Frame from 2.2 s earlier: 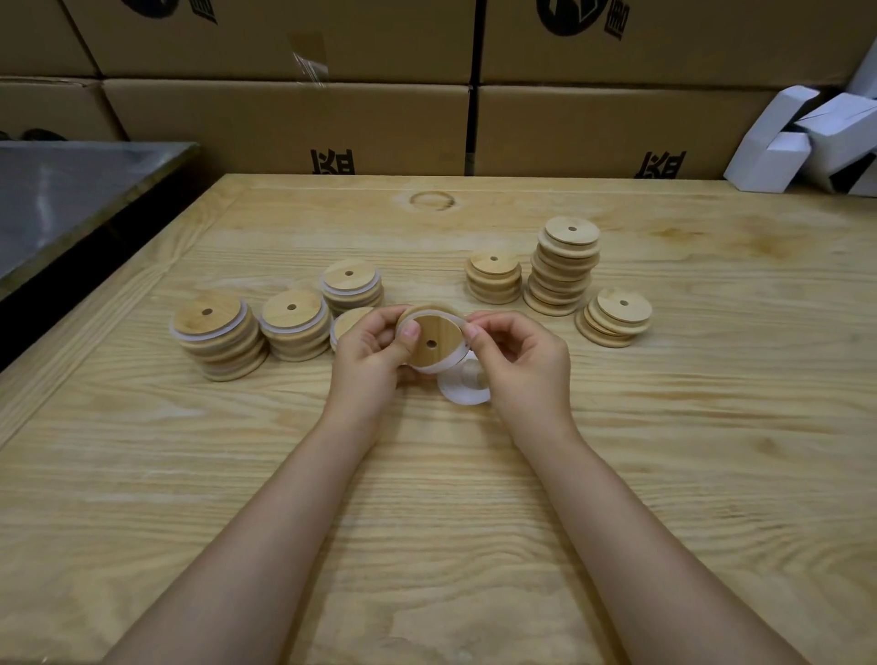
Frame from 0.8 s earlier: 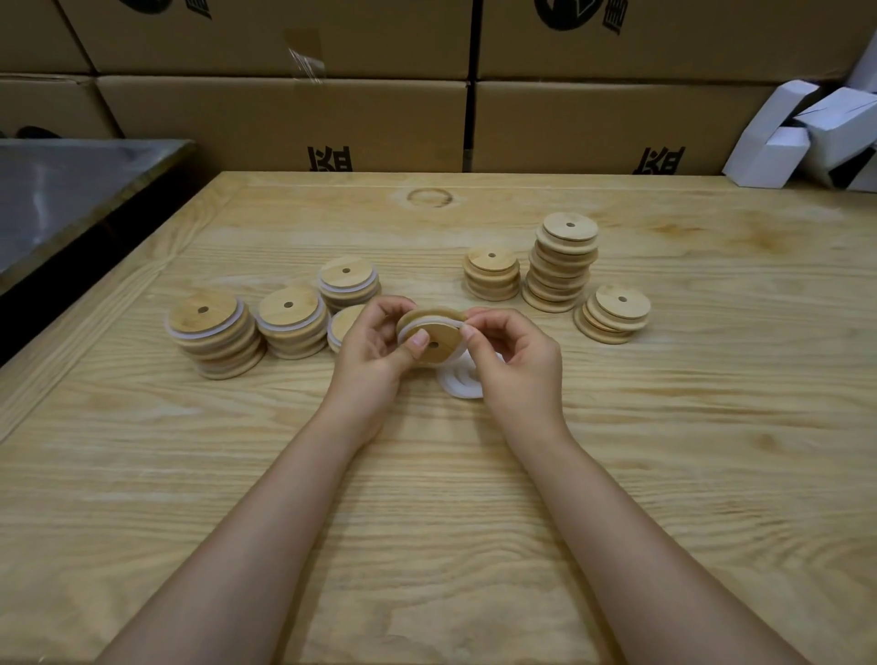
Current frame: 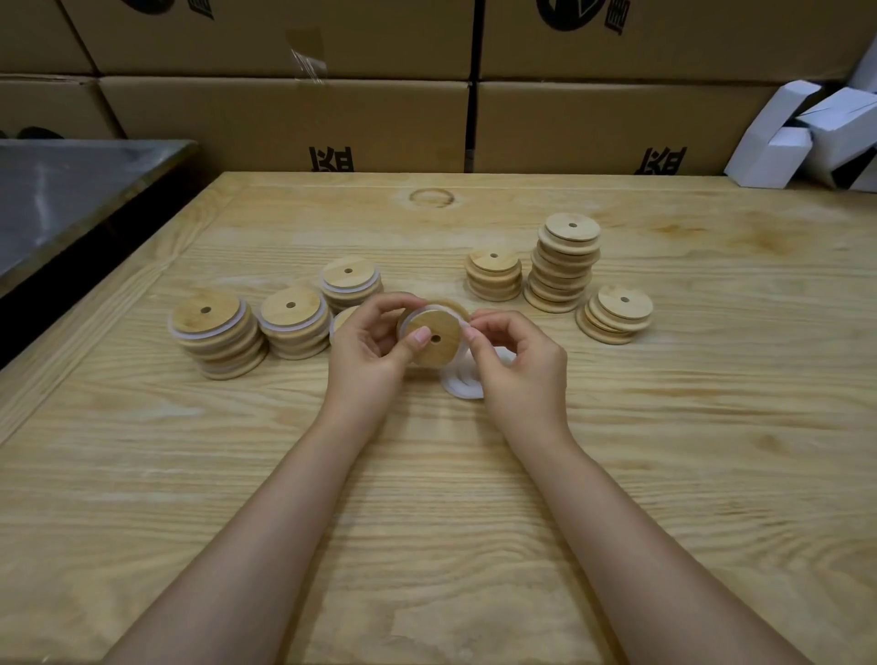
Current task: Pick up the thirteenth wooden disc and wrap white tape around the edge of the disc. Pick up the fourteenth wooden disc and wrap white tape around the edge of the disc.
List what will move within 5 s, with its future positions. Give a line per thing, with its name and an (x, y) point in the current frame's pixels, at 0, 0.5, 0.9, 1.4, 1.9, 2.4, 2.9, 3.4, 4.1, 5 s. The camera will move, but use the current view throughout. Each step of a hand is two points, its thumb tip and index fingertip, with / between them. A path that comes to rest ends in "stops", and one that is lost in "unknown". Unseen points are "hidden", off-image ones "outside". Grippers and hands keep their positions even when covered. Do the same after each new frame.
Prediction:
wooden disc with center hole: (436, 335) (439, 333) (433, 332) (430, 326) (433, 327) (436, 330) (446, 336) (444, 335) (417, 314) (360, 316)
white tape ring: (436, 337) (440, 336) (435, 335) (434, 327) (435, 328) (439, 330) (446, 339) (445, 335) (416, 316) (360, 317)
wooden disc with center hole: (623, 306) (623, 306) (623, 306) (623, 306) (623, 306) (623, 306) (623, 306) (623, 306) (623, 306) (603, 309)
left hand: (429, 333)/(424, 306) (424, 334)/(419, 310) (427, 332)/(414, 284) (419, 333)/(407, 303) (417, 330)/(412, 306) (421, 323)/(426, 300) (433, 346)/(435, 304) (430, 335)/(430, 296) (438, 337)/(390, 277) (378, 312)/(329, 287)
right hand: (469, 331)/(466, 328) (477, 328)/(477, 328) (468, 329)/(468, 328) (463, 329)/(470, 335) (468, 326)/(469, 335) (469, 318)/(467, 310) (475, 321)/(476, 322) (475, 320)/(472, 309) (437, 361)/(459, 287) (572, 322)/(595, 289)

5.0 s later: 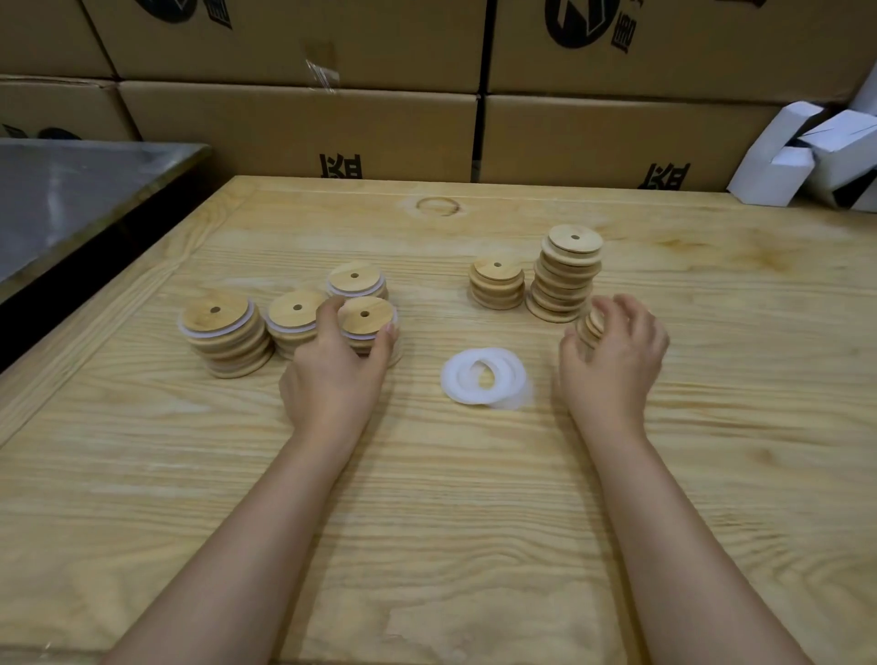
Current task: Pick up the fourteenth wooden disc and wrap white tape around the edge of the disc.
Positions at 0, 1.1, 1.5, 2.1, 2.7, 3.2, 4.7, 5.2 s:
wooden disc with center hole: (603, 319) (533, 313) (443, 338) (434, 337) (434, 338) (450, 350) (448, 343) (449, 333)
white tape ring: (485, 374) (485, 374) (485, 374) (485, 372) (470, 363) (454, 353) (452, 351) (452, 339)
left hand: (382, 316)/(335, 291) (429, 330)/(434, 328) (442, 331)/(440, 318) (438, 329)/(438, 311) (434, 336)/(436, 310) (454, 338)/(446, 337) (428, 330)/(417, 339) (424, 328)/(421, 304)
right hand: (573, 331)/(596, 300) (515, 330)/(556, 293) (445, 369)/(468, 295) (500, 346)/(501, 346) (481, 332)/(484, 333) (469, 334)/(475, 329) (478, 328)/(478, 324) (481, 329)/(484, 327)

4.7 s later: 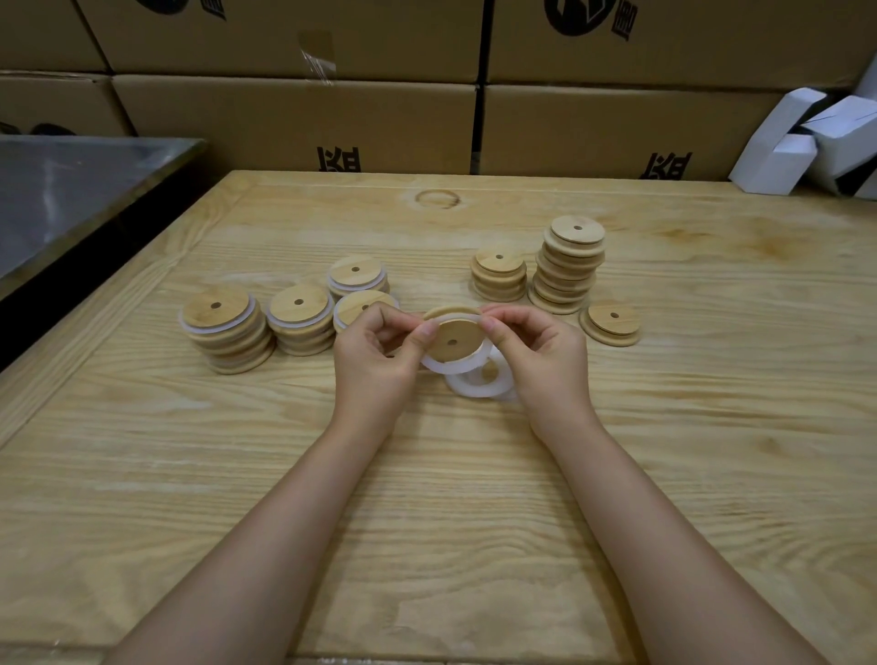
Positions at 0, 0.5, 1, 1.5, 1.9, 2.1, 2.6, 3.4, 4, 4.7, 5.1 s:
left hand: (431, 323)/(420, 332) (427, 321)/(423, 297) (418, 325)/(429, 303) (437, 328)/(438, 307) (437, 325)/(441, 313) (431, 323)/(432, 311) (419, 318)/(423, 306) (454, 337)/(458, 314) (435, 333)/(435, 310) (453, 329)/(448, 305) (447, 331)/(443, 317)
right hand: (481, 321)/(482, 316) (484, 322)/(487, 320) (485, 317)/(485, 315) (493, 314)/(495, 311) (476, 330)/(475, 319) (473, 330)/(476, 325) (473, 325)/(478, 325) (469, 335)/(473, 323) (473, 325)/(476, 326) (469, 333)/(472, 326) (460, 340)/(463, 332)

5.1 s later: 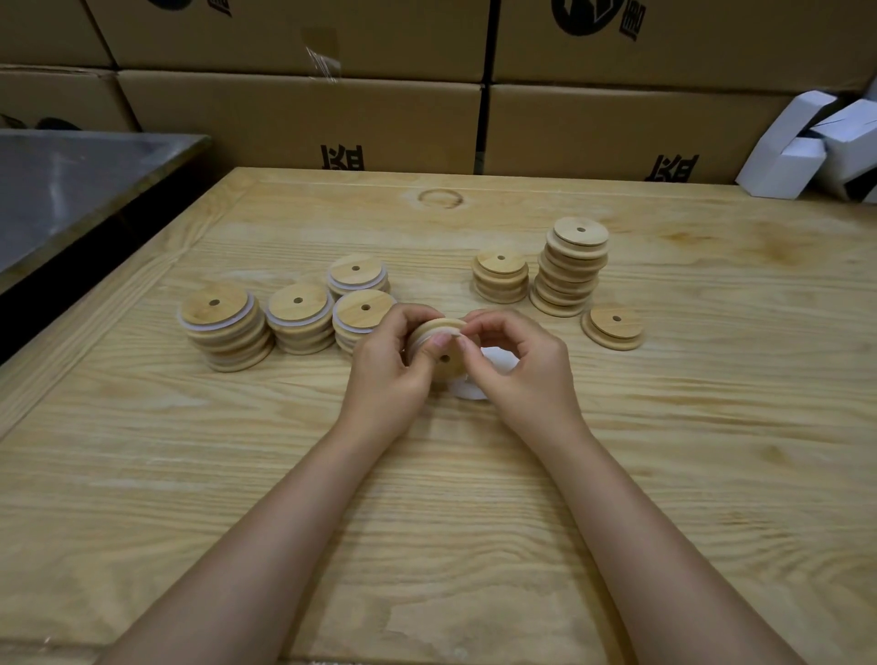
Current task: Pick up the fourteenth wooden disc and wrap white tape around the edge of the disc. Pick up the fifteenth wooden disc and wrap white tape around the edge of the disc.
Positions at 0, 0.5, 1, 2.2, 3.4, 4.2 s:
wooden disc with center hole: (440, 350) (442, 342) (442, 344) (442, 334) (440, 328) (287, 287)
white tape ring: (440, 351) (442, 343) (442, 347) (443, 337) (441, 330) (285, 287)
left hand: (446, 333)/(442, 318) (442, 327)/(440, 312) (435, 327)/(432, 313) (433, 326)/(432, 312) (419, 308)/(428, 296) (335, 285)/(257, 264)
right hand: (459, 342)/(463, 334) (471, 333)/(467, 329) (470, 335)/(468, 326) (474, 325)/(478, 320) (476, 330)/(470, 320) (488, 321)/(477, 331)

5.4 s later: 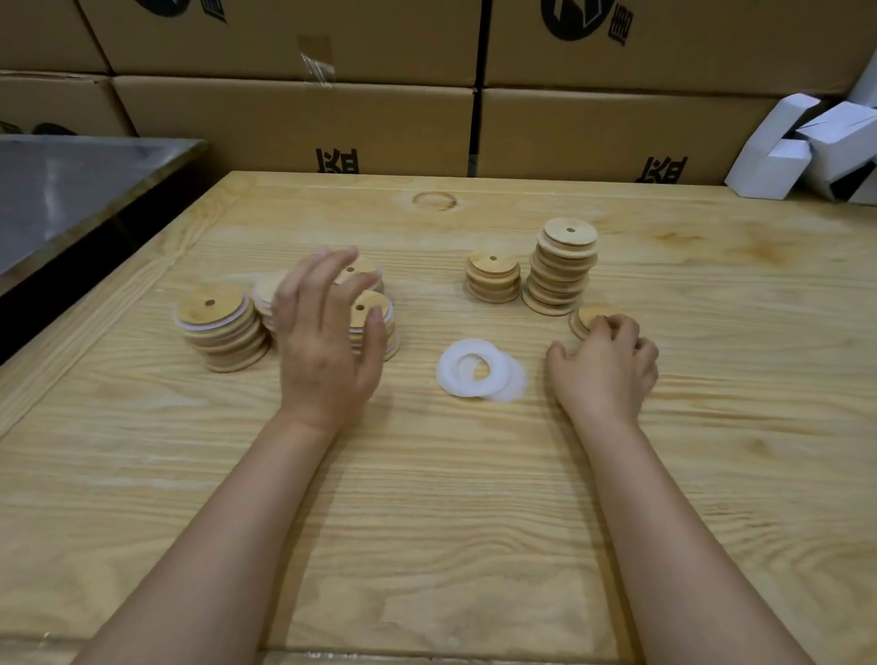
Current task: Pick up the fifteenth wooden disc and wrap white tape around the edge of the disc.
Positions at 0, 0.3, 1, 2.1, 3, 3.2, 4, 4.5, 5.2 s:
wooden disc with center hole: (596, 324) (578, 333) (447, 336) (409, 310) (441, 340) (443, 341) (444, 347) (441, 337) (436, 335)
white tape ring: (473, 367) (473, 367) hidden (479, 348) (448, 343) (447, 346) (449, 352) (444, 343) (440, 343)
left hand: (373, 299)/(368, 271) (397, 325)/(405, 320) (432, 331)/(441, 326) (402, 308)/(398, 285) (440, 329)/(435, 331) (437, 333)/(431, 333) (429, 338)/(422, 339) (420, 333)/(411, 334) (412, 328)/(403, 333)
right hand: (563, 341)/(600, 322) (556, 337)/(588, 331) (432, 367)/(458, 298) (499, 330)/(494, 328) (466, 330)/(465, 318) (468, 331)/(464, 324) (472, 333)/(470, 329) stops

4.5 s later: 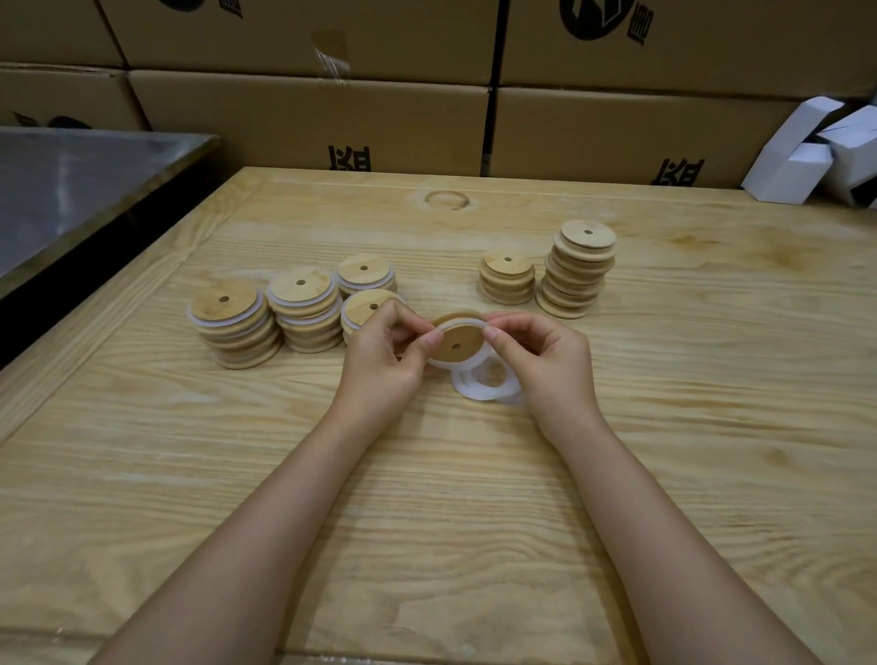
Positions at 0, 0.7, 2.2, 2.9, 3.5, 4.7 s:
wooden disc with center hole: (458, 339) (453, 337) (448, 329) (446, 326) (471, 353) (453, 333)
white tape ring: (459, 344) (455, 344) (450, 333) (448, 330) (473, 354) (456, 336)
left hand: (434, 334)/(426, 335) (426, 328)/(418, 334) (430, 319)/(432, 307) (424, 316)/(426, 308) (460, 339)/(463, 317) (432, 328)/(432, 308)

